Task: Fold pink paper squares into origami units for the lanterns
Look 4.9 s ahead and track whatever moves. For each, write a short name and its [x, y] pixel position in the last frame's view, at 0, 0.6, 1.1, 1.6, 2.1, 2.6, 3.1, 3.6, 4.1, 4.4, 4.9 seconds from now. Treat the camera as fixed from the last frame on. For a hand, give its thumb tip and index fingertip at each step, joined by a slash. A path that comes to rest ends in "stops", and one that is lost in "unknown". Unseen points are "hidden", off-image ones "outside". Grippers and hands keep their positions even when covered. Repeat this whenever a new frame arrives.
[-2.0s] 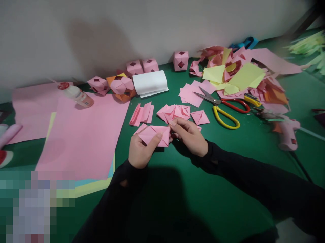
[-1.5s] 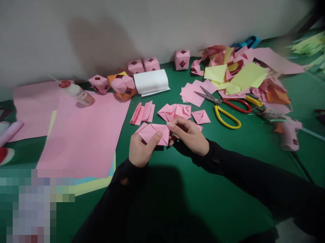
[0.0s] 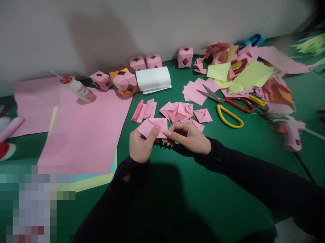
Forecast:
folded pink origami unit: [153, 128] [152, 130] [151, 129] [152, 130] [153, 129] [155, 132] [156, 132] [155, 132] [156, 133] [158, 136] [159, 135]
left hand: [160, 125]/[159, 136] [163, 126]/[162, 132] [161, 125]/[160, 126] [163, 126]/[162, 130] [161, 125]/[160, 129] [162, 128]/[162, 132] [161, 127]/[162, 130] [162, 128]/[161, 131] [163, 129]/[162, 135] [164, 130]/[164, 136] [167, 129]/[166, 135]
right hand: [163, 137]/[168, 141] [163, 138]/[168, 141] [162, 140]/[167, 140] [163, 137]/[168, 140] [163, 138]/[170, 139] [165, 136]/[171, 139] [165, 133]/[172, 140] [166, 134]/[173, 141] [167, 131]/[174, 139] [167, 132]/[174, 139] [170, 124]/[175, 134]

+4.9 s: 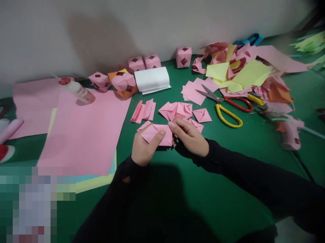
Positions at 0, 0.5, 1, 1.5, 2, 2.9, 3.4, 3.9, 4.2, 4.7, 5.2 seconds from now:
folded pink origami unit: [158, 135] [154, 124] [161, 131] [158, 125] [157, 126] [156, 125] [160, 130] [162, 132] [163, 133] [158, 128] [159, 129]
left hand: [166, 130]/[166, 136] [162, 125]/[158, 131] [170, 133]/[169, 133] [158, 124]/[159, 122] [152, 122]/[156, 122] [151, 121]/[156, 122] [160, 126]/[162, 131] [163, 129]/[167, 132] [167, 131]/[168, 132] [160, 126]/[161, 128] [159, 125]/[158, 130]
right hand: [169, 124]/[174, 135] [162, 140]/[166, 147] [169, 126]/[171, 130] [165, 133]/[173, 134] [174, 119]/[169, 131] [167, 129]/[168, 136] [161, 140]/[170, 139] [162, 142]/[174, 140] [163, 144]/[174, 141] [164, 132]/[165, 131] [164, 131]/[170, 132]

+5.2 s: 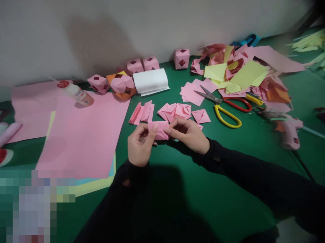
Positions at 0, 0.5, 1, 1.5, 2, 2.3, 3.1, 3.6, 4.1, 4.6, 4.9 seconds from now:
folded pink origami unit: [158, 130] [160, 132] [160, 133] [160, 133] [160, 134] [160, 133] [159, 136] [160, 136] [161, 137] [160, 138] [158, 136]
left hand: [158, 127]/[157, 131] [160, 128]/[158, 136] [161, 130]/[156, 140] [161, 132]/[156, 138] [162, 133]/[158, 138] [163, 133]/[163, 131] [162, 135]/[164, 130] [163, 137]/[161, 140] [163, 139]/[163, 138] [163, 137]/[163, 137] [162, 136]/[163, 132]
right hand: [163, 133]/[169, 133] [162, 135]/[172, 134] [162, 138]/[171, 136] [163, 138]/[172, 135] [162, 138]/[172, 136] [163, 137]/[173, 136] [165, 131]/[171, 137] [165, 132]/[171, 136] [172, 120]/[172, 137] [161, 140]/[174, 146] [162, 140]/[173, 147]

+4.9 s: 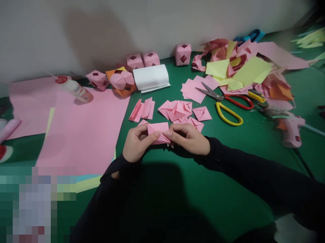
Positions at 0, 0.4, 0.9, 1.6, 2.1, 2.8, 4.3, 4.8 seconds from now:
left hand: [162, 133]/[163, 130] [162, 131]/[163, 129] [161, 130]/[160, 127] [161, 128]/[160, 135] [166, 132]/[167, 129] [162, 129]/[160, 130] [166, 135]/[162, 139] [164, 132]/[163, 133]
right hand: [162, 137]/[173, 144] [162, 138]/[172, 144] [163, 138]/[170, 145] [163, 139]/[172, 138] [164, 131]/[172, 133] [164, 136]/[170, 138] [165, 128]/[170, 132] [165, 128]/[170, 131]

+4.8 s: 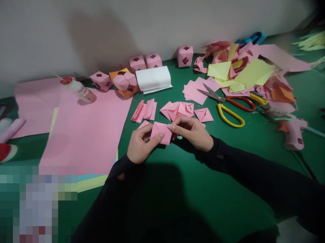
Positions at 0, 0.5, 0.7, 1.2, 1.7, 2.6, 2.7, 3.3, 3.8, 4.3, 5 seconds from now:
folded pink origami unit: [161, 133] [157, 129] [156, 129] [164, 123] [184, 109] [187, 110] stops
creased pink paper square: [150, 109] [150, 109] [150, 109] [150, 109] [149, 110] [164, 137] [164, 136] [153, 135] [157, 133] [161, 124] [157, 135]
curled white paper: [154, 80] [154, 80] [154, 80] [154, 80] [154, 80] [154, 80] [154, 80] [150, 82] [173, 74] stops
left hand: [166, 133]/[165, 134] [163, 128]/[160, 131] [162, 128]/[160, 130] [157, 126]/[158, 126] [156, 124]/[154, 117] [152, 147]/[153, 140] [153, 147]/[154, 140] [145, 141]/[139, 136] [150, 140]/[145, 135] [153, 132]/[144, 121] [161, 132]/[157, 131]
right hand: [167, 129]/[173, 132] [165, 138]/[172, 138] [164, 135]/[170, 136] [172, 128]/[178, 130] [194, 108]/[198, 113] [168, 133]/[163, 128] [166, 137]/[164, 127] [163, 88]/[156, 71] [184, 83]/[181, 66] [164, 117]/[163, 97] [165, 135]/[167, 135]

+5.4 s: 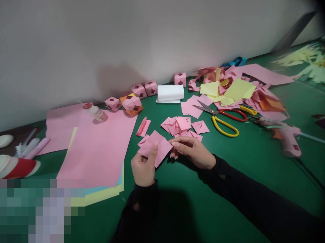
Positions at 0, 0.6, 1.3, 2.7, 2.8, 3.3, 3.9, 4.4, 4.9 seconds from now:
left hand: [158, 144]/[155, 142] [162, 145]/[161, 146] [162, 147]/[162, 144] [165, 148]/[164, 146] [165, 148]/[162, 145] [161, 147]/[162, 146] [161, 147]/[161, 145] [166, 148]/[164, 147] [165, 149]/[164, 146]
right hand: [172, 145]/[167, 146] [168, 155]/[169, 148] [167, 153]/[173, 153] [166, 153]/[171, 153] [167, 151]/[171, 153] [167, 152]/[175, 153] [167, 155]/[176, 153] [168, 153]/[176, 153] [170, 147]/[172, 149]

